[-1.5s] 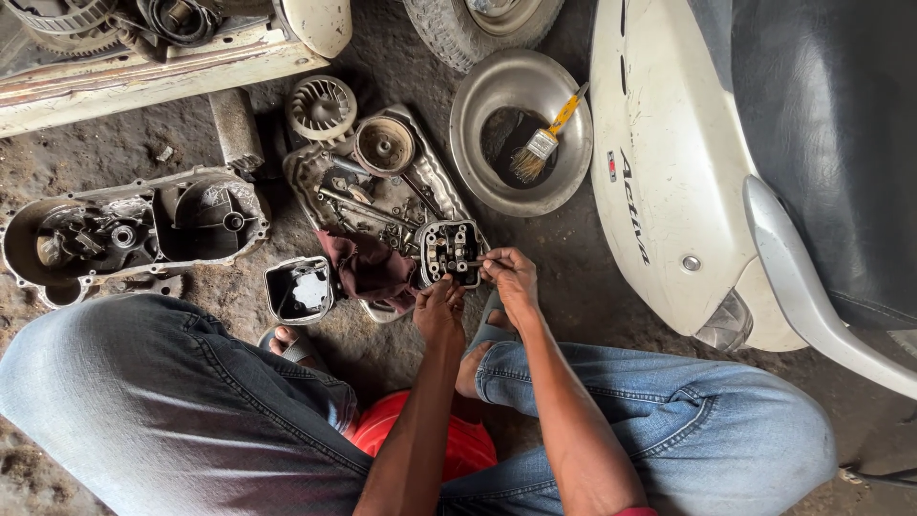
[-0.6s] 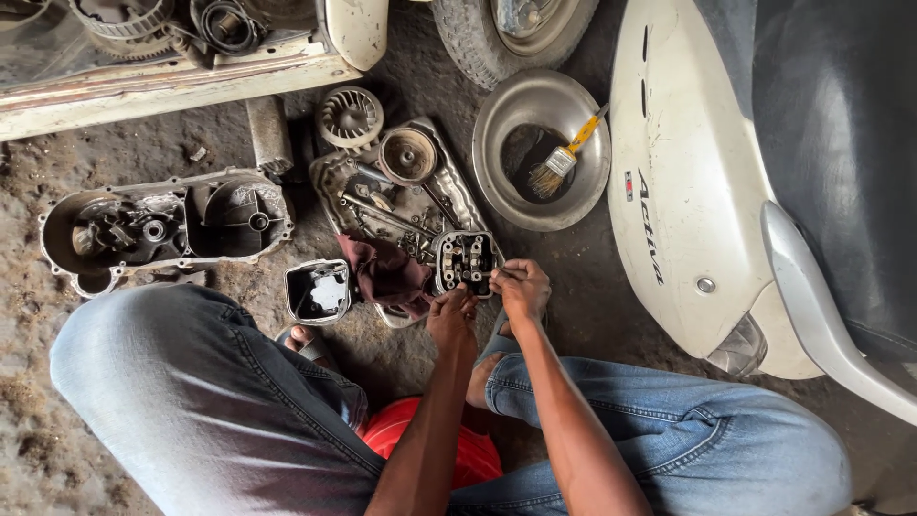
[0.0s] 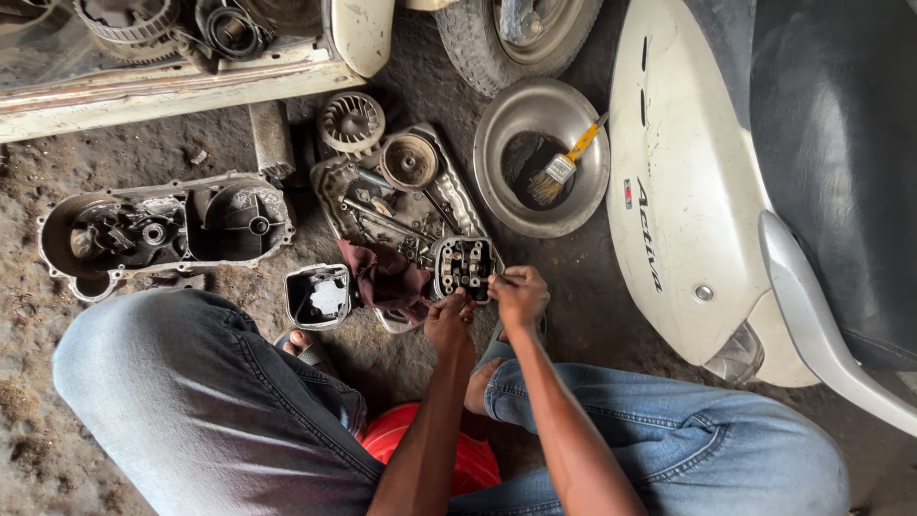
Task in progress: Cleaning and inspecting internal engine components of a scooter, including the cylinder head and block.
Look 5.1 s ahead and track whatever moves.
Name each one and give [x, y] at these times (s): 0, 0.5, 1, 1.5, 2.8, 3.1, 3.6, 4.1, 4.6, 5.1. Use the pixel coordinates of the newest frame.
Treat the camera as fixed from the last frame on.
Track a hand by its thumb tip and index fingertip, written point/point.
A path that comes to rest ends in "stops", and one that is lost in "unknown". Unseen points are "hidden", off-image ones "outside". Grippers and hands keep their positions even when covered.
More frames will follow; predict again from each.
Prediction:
left hand: [456, 291]/[456, 294] [454, 288]/[452, 296] [457, 288]/[455, 296] [459, 288]/[457, 296] [459, 289]/[456, 294] [460, 288]/[457, 294] [459, 287]/[459, 293] [459, 289]/[456, 296] [445, 275]/[430, 282] [477, 263]/[417, 253]
right hand: [494, 277]/[502, 271] [492, 277]/[501, 271] [494, 279]/[498, 273] [494, 277]/[490, 281] [470, 289]/[484, 285] [470, 285]/[486, 282] [471, 286]/[485, 280] [473, 287]/[486, 280] [480, 288]/[496, 280] [468, 284]/[498, 273]

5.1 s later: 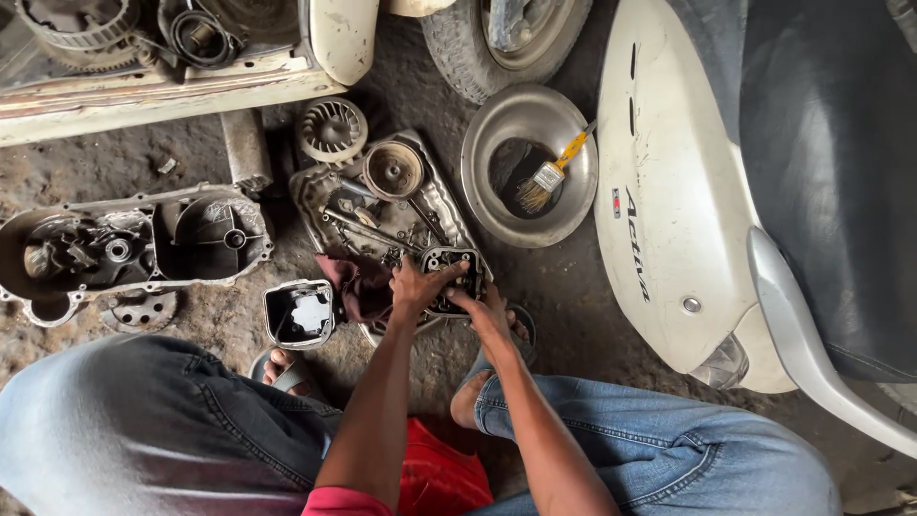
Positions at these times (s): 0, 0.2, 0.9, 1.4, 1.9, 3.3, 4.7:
metal cylinder head: [451, 280] [449, 278] [471, 287] [475, 288] [478, 263] [348, 284] [287, 352]
maroon cloth rag: [355, 287] [355, 287] [355, 287] [353, 308] [335, 408] hidden hidden
left hand: [465, 269]/[403, 257] [463, 270]/[409, 259] [487, 298]/[433, 247] [485, 300]/[444, 240] [464, 288]/[403, 188] [111, 316]/[228, 274] [115, 365]/[305, 233]
right hand: [456, 291]/[488, 278] [447, 296]/[485, 279] [466, 319]/[493, 285] [468, 321]/[505, 267] [527, 273]/[506, 229] [460, 273]/[459, 264] [376, 472]/[333, 435]

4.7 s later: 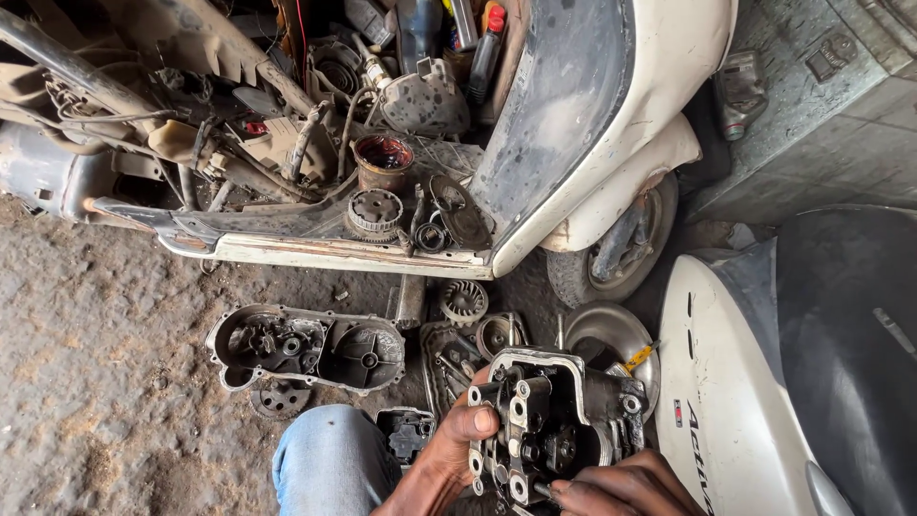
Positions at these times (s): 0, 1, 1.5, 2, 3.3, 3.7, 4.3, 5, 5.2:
metal cylinder head: [552, 427] [556, 426] [563, 430] [565, 428] [574, 461] [574, 448] [573, 439] [570, 427] [570, 425]
thin metal rod: [546, 490] [573, 470] [593, 477] [603, 462] hidden hidden [590, 475] [596, 440] [599, 441]
left hand: [492, 412]/[536, 365] [503, 414]/[529, 364] [512, 416]/[544, 371] [524, 405]/[548, 373] outside/[525, 488] [503, 501]/[539, 433] [511, 446]/[548, 381] [519, 430]/[540, 366] [525, 428]/[543, 362]
right hand: [569, 515]/[564, 480] [580, 495]/[582, 464] [599, 488]/[603, 465] [610, 468]/[616, 446] unknown

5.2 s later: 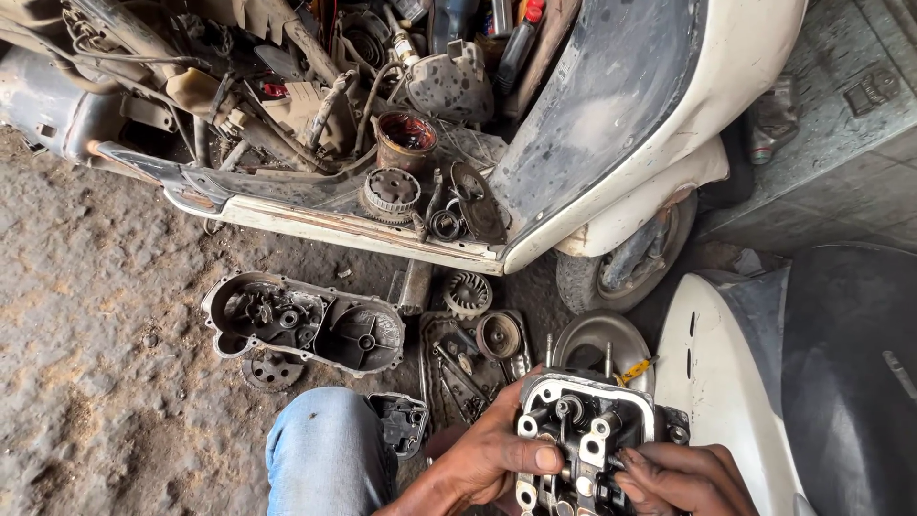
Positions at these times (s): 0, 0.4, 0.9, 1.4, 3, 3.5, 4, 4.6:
metal cylinder head: [590, 444] [578, 439] [570, 421] [567, 398] [574, 396] [589, 341] [591, 362] [573, 393]
maroon cloth rag: [444, 441] [444, 436] [443, 429] hidden [452, 423] [473, 399] [462, 422] [453, 423]
thin metal rod: [616, 462] [676, 446] hidden hidden hidden hidden hidden hidden
left hand: [550, 447]/[560, 374] [548, 425]/[556, 370] [551, 409]/[540, 359] [536, 382]/[531, 357] [591, 438]/[547, 358] [556, 349]/[547, 321] [545, 373]/[533, 339] [584, 439]/[524, 350]
right hand: [624, 477]/[634, 458] [691, 459]/[708, 442] [596, 460]/[592, 451] [587, 445]/[584, 434] [593, 397]/[607, 369] unknown

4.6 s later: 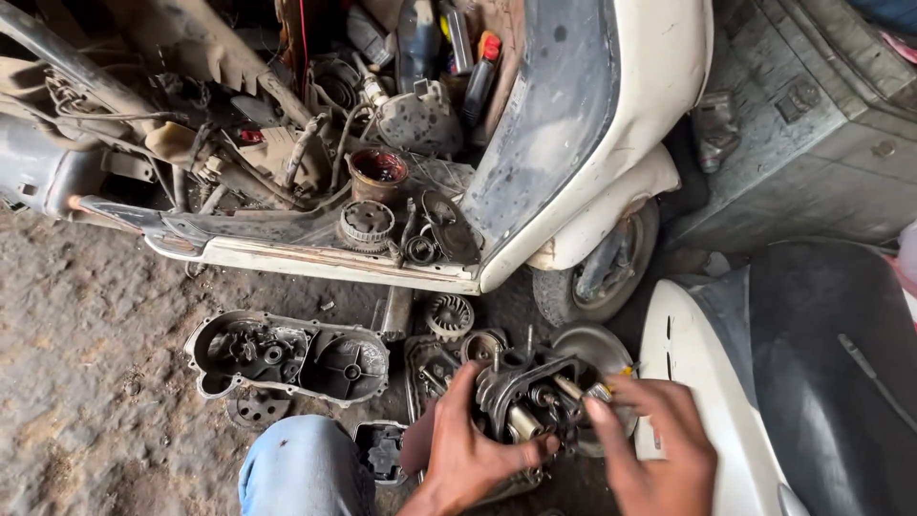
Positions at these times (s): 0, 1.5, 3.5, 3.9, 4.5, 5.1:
metal cylinder head: [533, 401] [591, 437] [469, 413] [486, 409] [497, 420] [491, 432]
maroon cloth rag: [417, 441] hidden [561, 436] [580, 411] [513, 449] [505, 462]
left hand: [543, 445]/[486, 363] [525, 403]/[510, 403] [404, 363]/[452, 363] [428, 364]/[488, 373] [462, 375]/[503, 397] [445, 388]/[504, 397]
right hand: [591, 408]/[610, 382] [642, 453]/[614, 435] outside/[512, 492] outside/[500, 491] [454, 467]/[468, 448] [507, 461]/[507, 435]

